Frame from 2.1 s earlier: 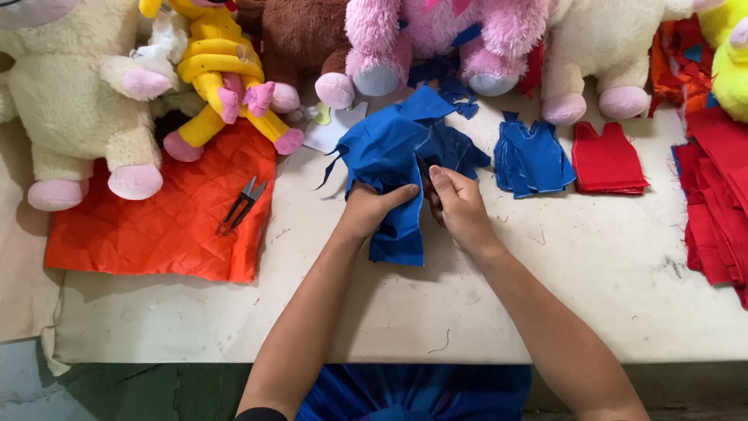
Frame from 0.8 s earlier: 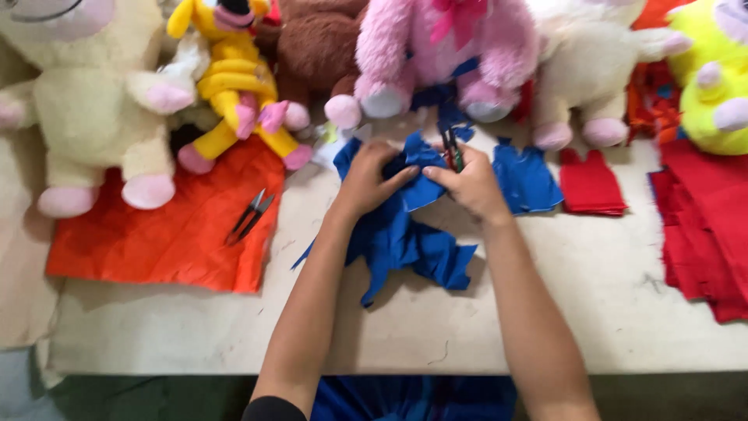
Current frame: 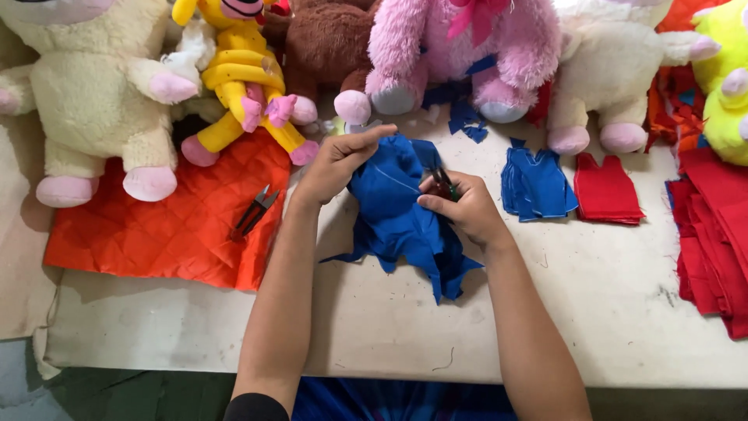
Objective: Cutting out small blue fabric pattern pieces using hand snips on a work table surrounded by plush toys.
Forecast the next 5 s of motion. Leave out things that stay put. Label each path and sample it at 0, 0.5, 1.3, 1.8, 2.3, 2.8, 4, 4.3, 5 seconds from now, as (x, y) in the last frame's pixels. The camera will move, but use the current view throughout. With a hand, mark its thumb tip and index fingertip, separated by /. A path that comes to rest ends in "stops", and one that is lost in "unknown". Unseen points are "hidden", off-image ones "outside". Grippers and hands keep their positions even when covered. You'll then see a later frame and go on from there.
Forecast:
large blue fabric remnant: (401, 213) (407, 213) (426, 220) (440, 214) (433, 213) (424, 206) stops
thread snips with red and green handles: (443, 184) (442, 186) (477, 181) (492, 173) (474, 178) (465, 190) (456, 195) stops
left hand: (377, 141)/(394, 124) (405, 183)/(410, 114) (426, 190)/(440, 166) (420, 208)/(435, 190) (437, 175)/(443, 156) (418, 175)/(428, 140) (417, 182)/(426, 130) stops
right hand: (415, 198)/(417, 188) (430, 195)/(421, 193) (432, 184)/(444, 192) (450, 170)/(454, 171) (435, 178)/(445, 187) (450, 191)/(451, 192) (461, 177)/(455, 216) (458, 177)/(458, 216) (455, 174)/(455, 218)

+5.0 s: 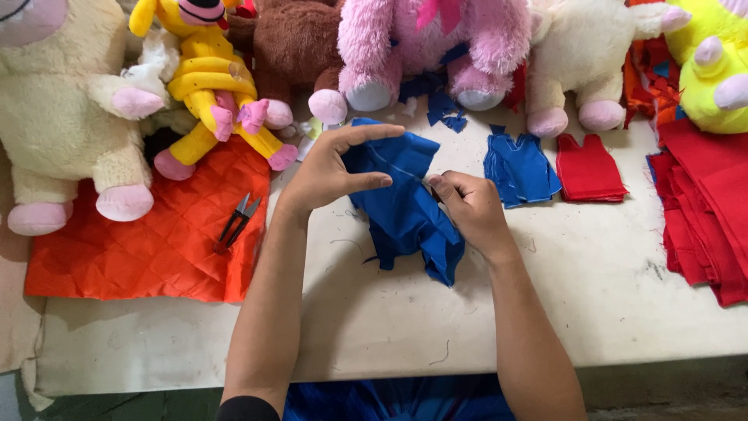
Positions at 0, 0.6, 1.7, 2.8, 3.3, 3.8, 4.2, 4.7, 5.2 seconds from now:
large blue fabric remnant: (406, 207) (406, 208) (407, 211) (407, 212) (409, 216) (408, 214) (413, 218) stops
left hand: (396, 183)/(402, 127) (399, 184)/(405, 130) (404, 187)/(412, 131) (406, 188)/(418, 134) (406, 193)/(422, 142) (406, 187)/(416, 129) (415, 190)/(424, 129) (421, 197)/(431, 133) (420, 197)/(430, 134)
right hand: (432, 168)/(437, 212) (432, 170)/(434, 209) (431, 171)/(435, 213) (428, 173)/(436, 212) (426, 175)/(435, 214) (430, 171)/(427, 209) stops

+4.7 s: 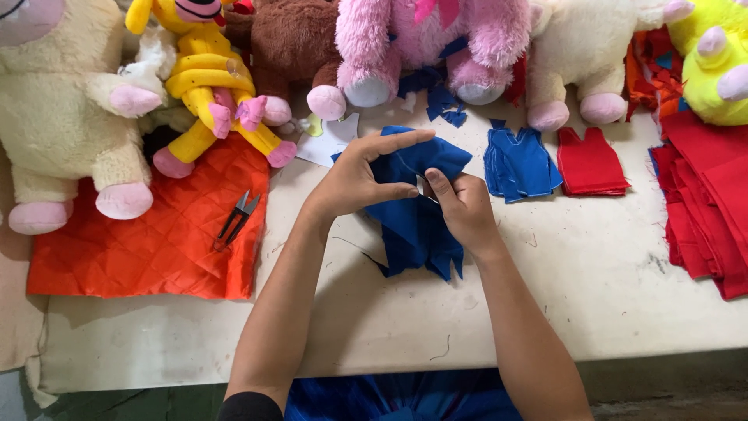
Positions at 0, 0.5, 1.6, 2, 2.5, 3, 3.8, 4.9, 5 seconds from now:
left hand: (420, 193)/(430, 129) (419, 194)/(429, 129) (421, 173)/(432, 124) (409, 176)/(423, 123) (414, 184)/(431, 131) (417, 185)/(433, 129) (417, 184)/(430, 125) (421, 187)/(437, 137) (413, 178)/(427, 133)

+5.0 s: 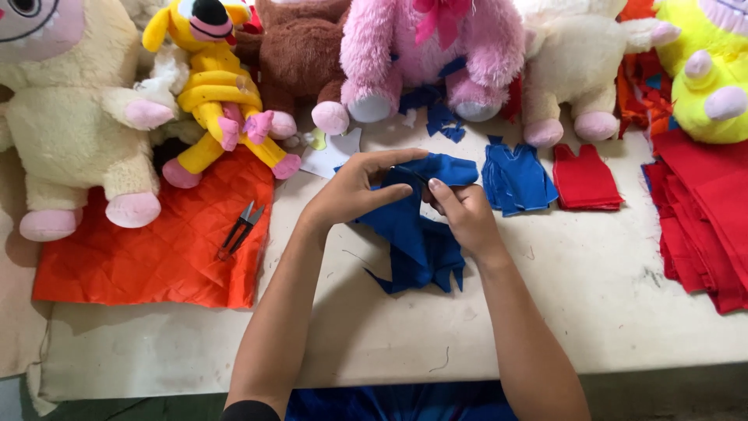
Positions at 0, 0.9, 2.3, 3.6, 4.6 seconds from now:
large blue fabric remnant: (415, 236) (422, 208) (421, 200) stops
small blue fabric pattern piece: hidden hidden hidden (411, 154) (418, 129)
thread snips with red and green handles: (427, 192) (465, 152) (438, 154) (516, 115) (538, 92)
left hand: (413, 190)/(426, 147) (399, 157)/(410, 100) (415, 172)/(421, 106) (402, 139)/(402, 131) (355, 104)/(354, 115)
right hand: (429, 176)/(435, 216) (476, 126)/(476, 176) (435, 126)/(436, 175) (494, 113)/(483, 127) (493, 100)/(502, 87)

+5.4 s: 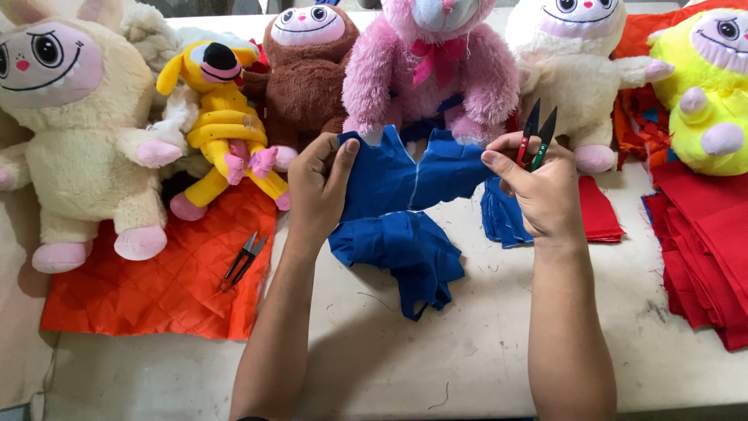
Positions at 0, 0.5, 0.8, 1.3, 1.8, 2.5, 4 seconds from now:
small blue fabric pattern piece: (414, 173) (422, 184) (409, 170) (429, 151) (446, 152) (425, 158) (442, 198)
thread snips with red and green handles: (535, 137) (459, 167) (529, 140) (523, 141) (522, 143) (512, 149) (504, 156)
left hand: (349, 144)/(352, 148) (457, 214)/(462, 183) (401, 175)/(408, 165) (362, 152)/(372, 172) (387, 165)/(346, 131) (412, 173)/(423, 154) (443, 223)/(458, 205)
right hand: (481, 152)/(489, 144) (456, 172)/(460, 158) (490, 145)/(486, 132) (473, 131)/(481, 140) (483, 142)/(491, 161) (470, 155)/(470, 139) (458, 171)/(460, 157)

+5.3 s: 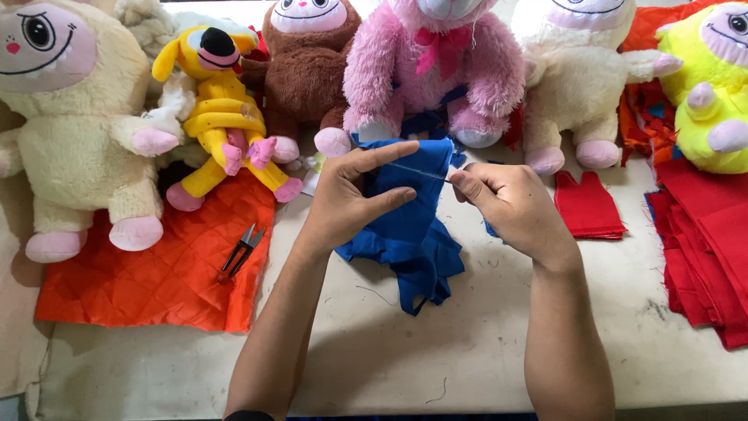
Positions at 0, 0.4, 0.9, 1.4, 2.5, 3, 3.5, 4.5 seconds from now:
small blue fabric pattern piece: (407, 185) (408, 185) (384, 174) (409, 189) (395, 181) (409, 193) (401, 185) (405, 189)
left hand: (415, 192)/(414, 137) (413, 194)/(413, 138) (394, 181)/(388, 125) (418, 198)/(418, 143) (405, 187)/(402, 130) (414, 205)/(418, 150) (414, 195)/(413, 138) (417, 201)/(417, 141)

